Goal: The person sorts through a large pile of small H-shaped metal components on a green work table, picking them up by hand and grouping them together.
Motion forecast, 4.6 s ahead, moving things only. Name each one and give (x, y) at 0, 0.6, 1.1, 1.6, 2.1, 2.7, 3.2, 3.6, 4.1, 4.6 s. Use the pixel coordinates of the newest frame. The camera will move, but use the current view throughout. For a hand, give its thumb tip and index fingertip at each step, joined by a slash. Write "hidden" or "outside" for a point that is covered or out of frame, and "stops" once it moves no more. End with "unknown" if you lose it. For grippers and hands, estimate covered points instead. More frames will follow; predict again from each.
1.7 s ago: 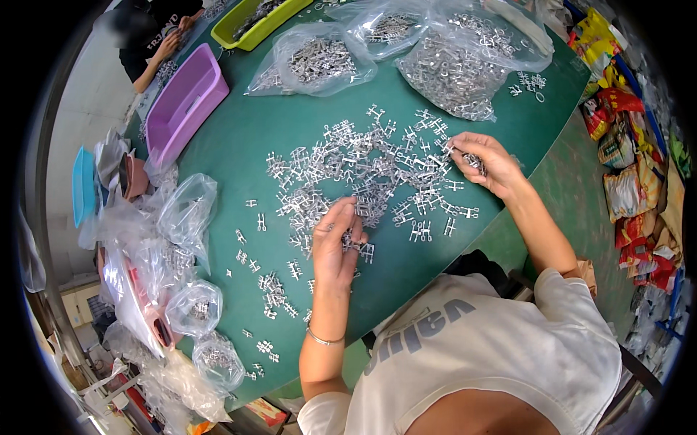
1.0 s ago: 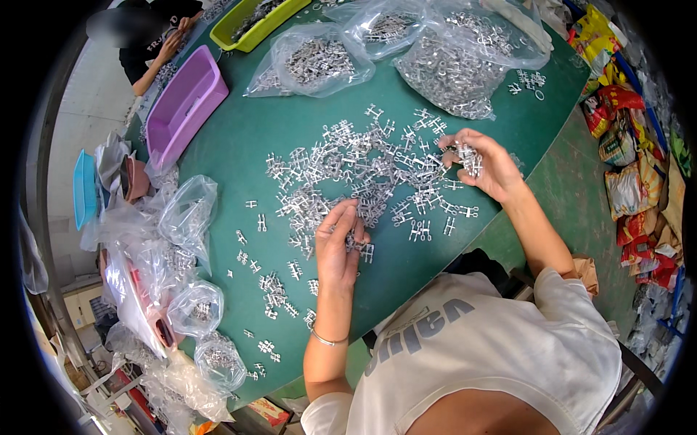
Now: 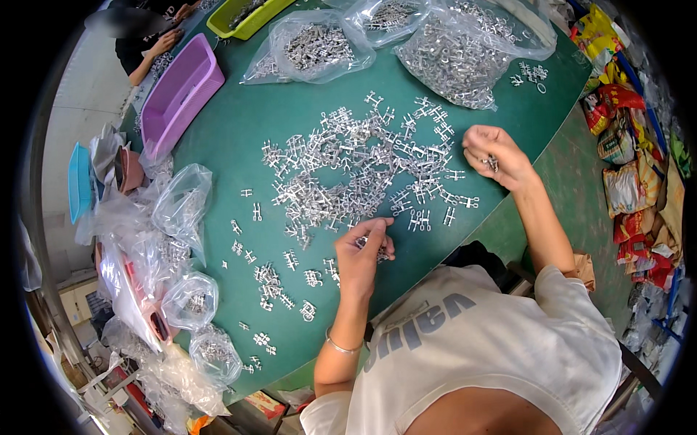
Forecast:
handful of H-shaped metal components: (491, 164) (433, 142) hidden hidden hidden hidden hidden hidden hidden hidden
handful of small metal components: (364, 243) (374, 243) (379, 240) (385, 238) hidden hidden hidden (376, 212) (395, 221) (413, 230)
handful of H-shaped metal components: hidden hidden hidden hidden (468, 172) (488, 161) (455, 194) (477, 172) (494, 178) (466, 199)
left hand: (381, 223)/(389, 221) (397, 225)/(400, 228) (400, 223)/(404, 222) (408, 223)/(411, 219) (404, 210)/(390, 191) (416, 207)/(403, 188) (402, 195)/(395, 188) (388, 199)/(387, 195) (421, 230)/(406, 211) (418, 226)/(406, 210)
right hand: (470, 133)/(457, 141) (432, 145)/(437, 136) (504, 26)/(504, 11) (421, 138)/(418, 131) (458, 174)/(457, 163) (479, 166)/(475, 165) (449, 209)/(454, 190) (457, 177)/(458, 167) (482, 168)/(477, 166) (460, 207)/(463, 189)

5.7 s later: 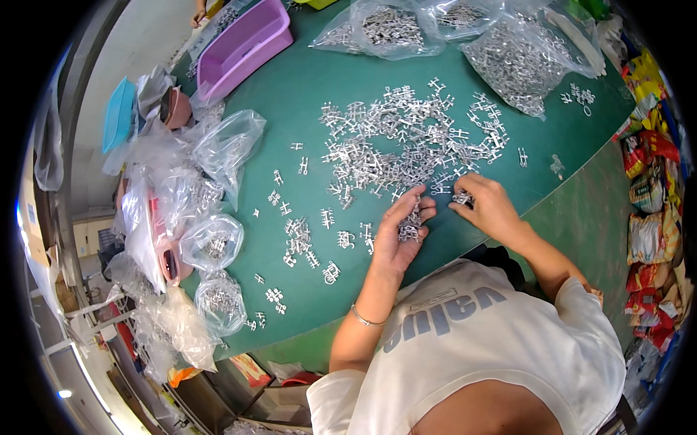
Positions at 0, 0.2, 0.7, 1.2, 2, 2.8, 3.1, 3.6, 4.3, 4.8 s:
handful of small metal components: (409, 225) (409, 223) (410, 224) (425, 209) (399, 210) hidden hidden hidden hidden hidden
handful of H-shaped metal components: (463, 199) (480, 181) (467, 187) (447, 183) hidden hidden hidden hidden hidden hidden
pile of H-shaped metal components: (401, 141) (401, 141) (401, 141) (401, 141) (401, 141) (401, 141) (401, 141) (398, 147) (399, 162) (404, 171)
left hand: (403, 197)/(421, 188) (390, 190)/(421, 180) (379, 190)/(419, 180) (402, 189)/(418, 173) (384, 184)/(387, 164) (202, 308)/(200, 293) (238, 276)/(226, 269) (354, 159)/(348, 148) (347, 130)/(346, 113) (370, 215)/(368, 190)
right hand: (455, 205)/(460, 190) (461, 187)/(462, 178) (445, 194)/(441, 181) (429, 180)/(431, 167) (373, 221)/(359, 183) (390, 215)/(383, 208) (442, 169)/(437, 158) (398, 158)/(391, 149) (366, 161)/(349, 127) (398, 207)/(384, 197)

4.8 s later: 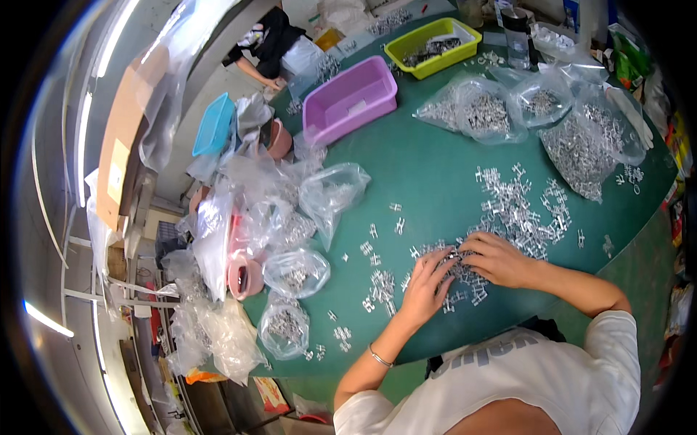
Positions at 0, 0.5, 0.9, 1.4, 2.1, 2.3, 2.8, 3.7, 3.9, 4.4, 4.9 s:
pile of H-shaped metal components: (485, 241) (489, 239) (479, 246) (494, 230) stops
left hand: (450, 275)/(453, 254) (447, 284)/(445, 260) (418, 284)/(414, 272) (432, 252)/(427, 231) (459, 260)/(461, 250) (465, 273)/(465, 260) (442, 257)/(447, 243) (463, 266)/(455, 244) (465, 269)/(458, 247) (480, 260)/(476, 238) (454, 254)/(455, 229)
right hand: (474, 272)/(465, 262) (491, 290)/(475, 269) (488, 250)/(484, 233) (471, 225)/(465, 219) (474, 253)/(473, 247) (473, 260)/(472, 259) (488, 240)/(477, 235) (612, 133)/(604, 133) (540, 216)/(532, 213) (515, 239)/(515, 230) (525, 221)/(517, 218)

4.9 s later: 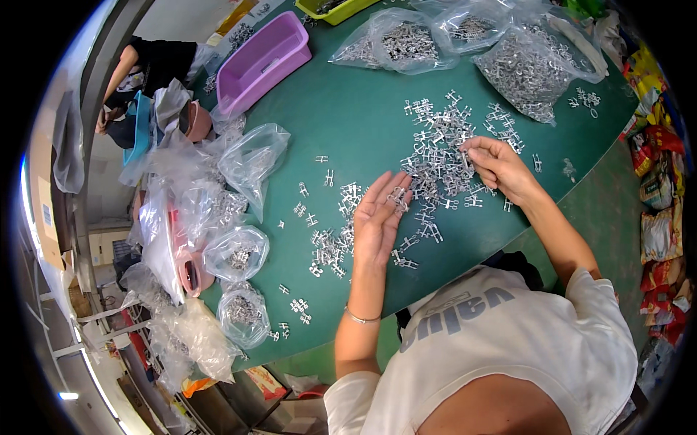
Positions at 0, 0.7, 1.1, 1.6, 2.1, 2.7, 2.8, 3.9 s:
small H-shaped metal component: (399, 199) (434, 174) (491, 177) hidden hidden hidden hidden hidden
left hand: (394, 199)/(391, 173) (412, 213)/(401, 170) (398, 209)/(388, 182) (388, 192)/(378, 169) (397, 196)/(396, 189) (371, 204)/(371, 196) (373, 204)/(373, 195) (195, 271)/(195, 275)
right hand: (470, 152)/(461, 151) (437, 181)/(435, 171) (478, 143)/(473, 156) (462, 160)/(457, 147) (472, 169)/(473, 163) (460, 143)/(452, 136) (462, 143)/(453, 136) (451, 132)/(446, 143)

